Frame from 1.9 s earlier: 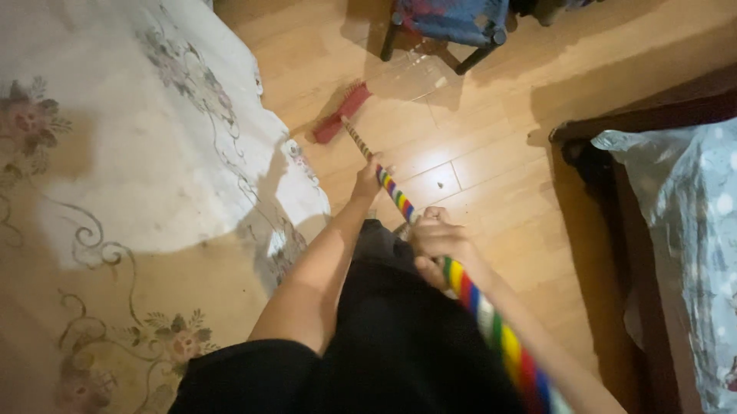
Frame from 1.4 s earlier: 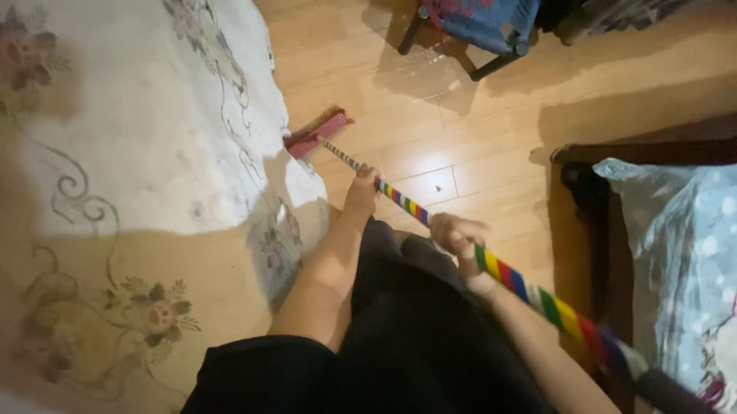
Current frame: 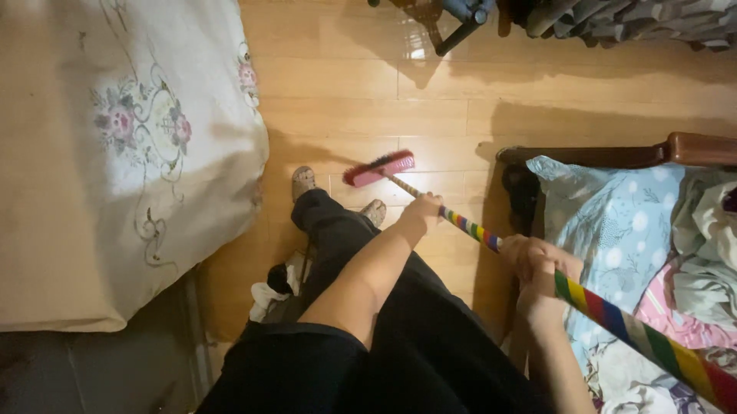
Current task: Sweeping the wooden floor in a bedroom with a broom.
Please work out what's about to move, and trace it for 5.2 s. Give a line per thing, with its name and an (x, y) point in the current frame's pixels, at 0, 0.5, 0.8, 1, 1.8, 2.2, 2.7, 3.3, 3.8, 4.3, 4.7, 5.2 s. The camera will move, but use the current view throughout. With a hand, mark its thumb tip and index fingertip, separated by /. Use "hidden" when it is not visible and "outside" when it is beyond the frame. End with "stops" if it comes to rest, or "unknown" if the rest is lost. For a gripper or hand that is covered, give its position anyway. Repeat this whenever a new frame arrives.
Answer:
broom with rainbow-striped handle and red head: (455, 220) (472, 207) (457, 188) (459, 191) (536, 205) (588, 150) (649, 47) outside outside outside outside outside
left hand: (442, 215)/(438, 206) (348, 195)/(349, 179) (332, 189)/(332, 179) (362, 188)/(363, 175) (495, 193)/(500, 174) (548, 158)/(556, 146) (607, 77)/(630, 62) outside/(701, 7) outside outside outside outside
right hand: (532, 251)/(531, 276) (554, 210)/(547, 250) (501, 178)/(495, 215) (500, 183)/(491, 216) (686, 256)/(636, 282) (700, 130)/(658, 160) outside/(686, 10) outside outside outside outside outside

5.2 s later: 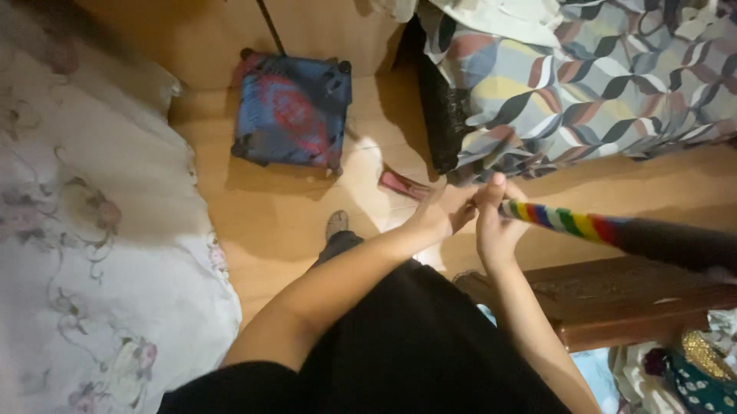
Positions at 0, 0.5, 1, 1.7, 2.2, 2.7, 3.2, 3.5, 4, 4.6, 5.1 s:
broom with rainbow-striped handle and red head: (504, 208) (504, 187) (508, 196) (455, 175) (367, 127) (336, 126) (352, 164) (363, 198) (367, 276) (364, 230) (391, 150)
left hand: (476, 208)/(491, 189) (477, 195)/(474, 188) (482, 193)/(475, 188) (450, 183)/(448, 174) (372, 136)/(373, 125) (343, 138)/(343, 108) (355, 174)/(360, 145) (368, 202)/(373, 175) (370, 274)/(373, 254) (362, 221)/(372, 211) (385, 145)/(394, 135)
right hand: (497, 178)/(479, 200) (498, 156)/(483, 183) (496, 168)/(483, 192) (477, 156)/(468, 183) (375, 133)/(370, 138) (317, 123)/(317, 131) (345, 161)/(338, 181) (360, 199)/(347, 222) (373, 299)/(355, 318) (363, 251)/(360, 248) (384, 154)/(383, 150)

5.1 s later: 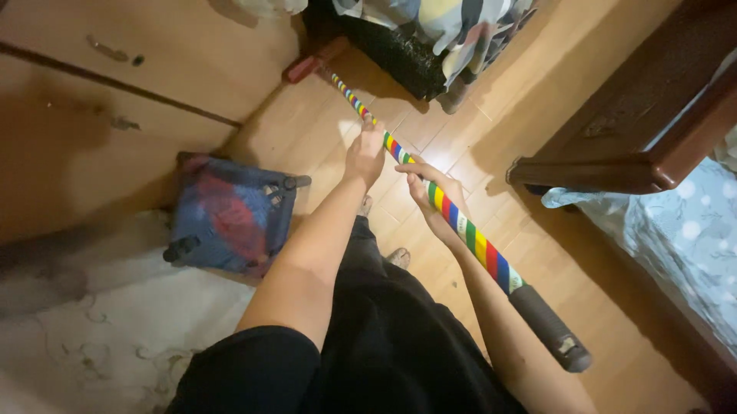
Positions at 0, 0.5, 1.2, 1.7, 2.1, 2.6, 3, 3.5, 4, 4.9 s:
broom with rainbow-striped handle and red head: (397, 151) (410, 139) (447, 188) (466, 261) (480, 323) (485, 365) (400, 308) (440, 337) outside outside
left hand: (380, 141)/(381, 126) (393, 131)/(391, 113) (431, 182)/(431, 165) (450, 239)/(450, 230) (467, 291)/(462, 283) (465, 331)/(463, 318) (387, 282)/(379, 270) (423, 306)/(419, 298) (464, 396)/(460, 382) (440, 340)/(465, 326)
right hand: (409, 176)/(401, 168) (428, 140)/(421, 158) (491, 200)/(474, 230) (506, 290)/(489, 314) (521, 373)/(506, 392) outside (421, 369)/(423, 377) (473, 401)/outside outside outside

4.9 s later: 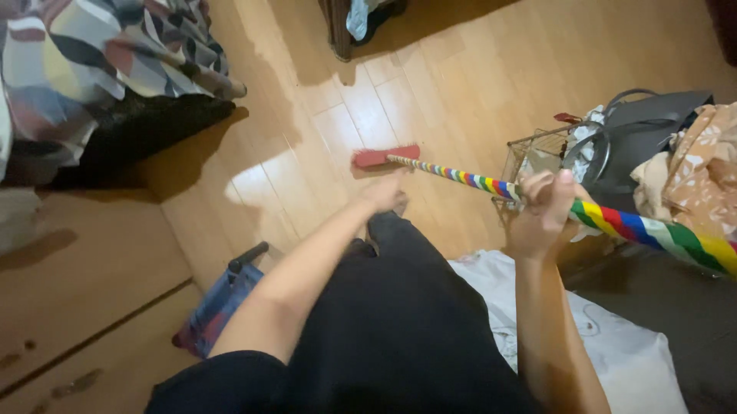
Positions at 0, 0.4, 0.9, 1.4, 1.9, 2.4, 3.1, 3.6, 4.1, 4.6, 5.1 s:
broom with rainbow-striped handle and red head: (484, 183) (496, 131) (490, 74) (435, 74) (431, 100) (408, 193) (358, 238) (402, 223) (385, 184) (384, 192) (332, 171)
left hand: (406, 197)/(407, 167) (477, 137)/(485, 122) (469, 92)/(480, 81) (426, 96)/(425, 89) (419, 123)/(425, 113) (398, 204)/(398, 201) (350, 243)/(363, 232) (398, 223)/(410, 226) (384, 197)/(383, 203) (377, 202)/(377, 206) (336, 186)/(338, 189)
right hand: (565, 175)/(545, 206) (573, 124)/(559, 146) (526, 51)/(502, 62) (459, 50)/(435, 68) (450, 74)/(434, 96) (430, 174)/(407, 190) (364, 253)/(340, 260) (408, 210)/(383, 220) (396, 143)/(385, 148) (399, 165)/(379, 158) (331, 152)/(309, 139)

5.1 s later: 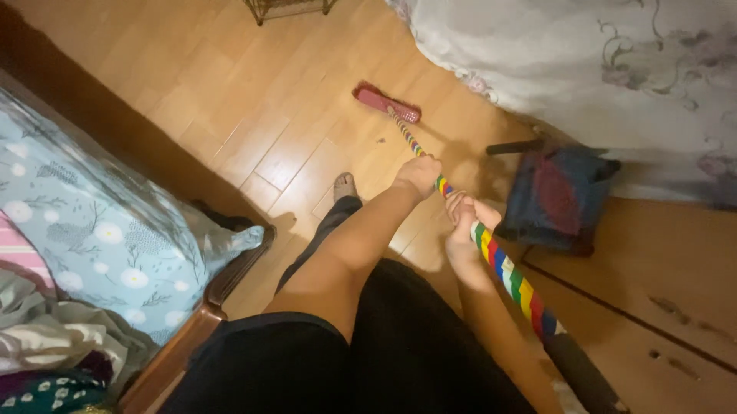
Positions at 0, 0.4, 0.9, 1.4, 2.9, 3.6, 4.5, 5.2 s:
broom with rainbow-striped handle and red head: (443, 187) (440, 236) (441, 282) (436, 268) (408, 166) (381, 287) (345, 387) (309, 358)
left hand: (432, 177)/(433, 174) (430, 220)/(429, 214) (431, 261)/(425, 254) (425, 244)/(424, 241) (413, 164)/(410, 149) (378, 261)/(384, 253) (349, 347)/(350, 341) (310, 316)/(313, 315)
right hand: (466, 196)/(460, 221) (467, 259)/(460, 283) (469, 305)/(466, 331) (461, 317)/(457, 330) (409, 183)/(407, 178) (380, 331)/(374, 327) outside outside

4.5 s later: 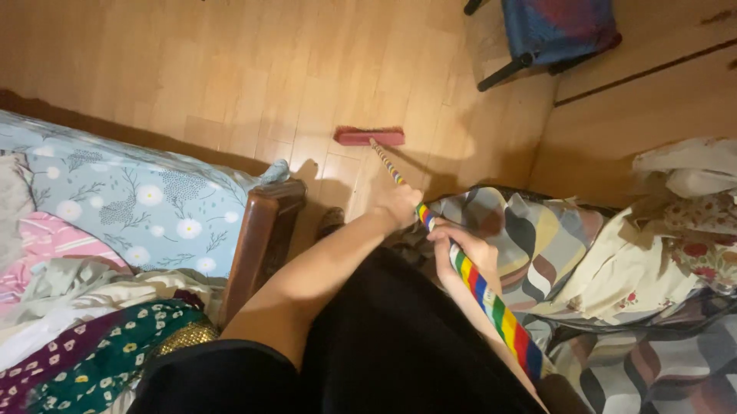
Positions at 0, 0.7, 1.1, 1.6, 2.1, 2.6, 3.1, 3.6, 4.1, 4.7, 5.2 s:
broom with rainbow-striped handle and red head: (425, 215) (374, 183) (364, 199) (396, 212) (399, 189) (403, 190) (392, 220) (383, 276) (377, 335) (390, 329) (400, 310)
left hand: (417, 211)/(415, 205) (362, 174)/(365, 174) (355, 193)/(357, 191) (391, 208)/(389, 209) (396, 171)/(395, 175) (407, 195)/(402, 189) (392, 206)/(393, 206) (382, 258)/(382, 254) (377, 302)/(377, 301) (391, 290)/(396, 287) (403, 277)/(408, 277)
right hand: (441, 233)/(434, 232) (388, 195)/(378, 197) (367, 202)/(376, 228) (402, 219)/(414, 248) (385, 211)/(392, 227) (379, 198)/(379, 212) (382, 232)/(380, 255) (374, 309)/(376, 325) (369, 389)/(370, 395) (371, 392)/(374, 403) (386, 351)/(382, 365)

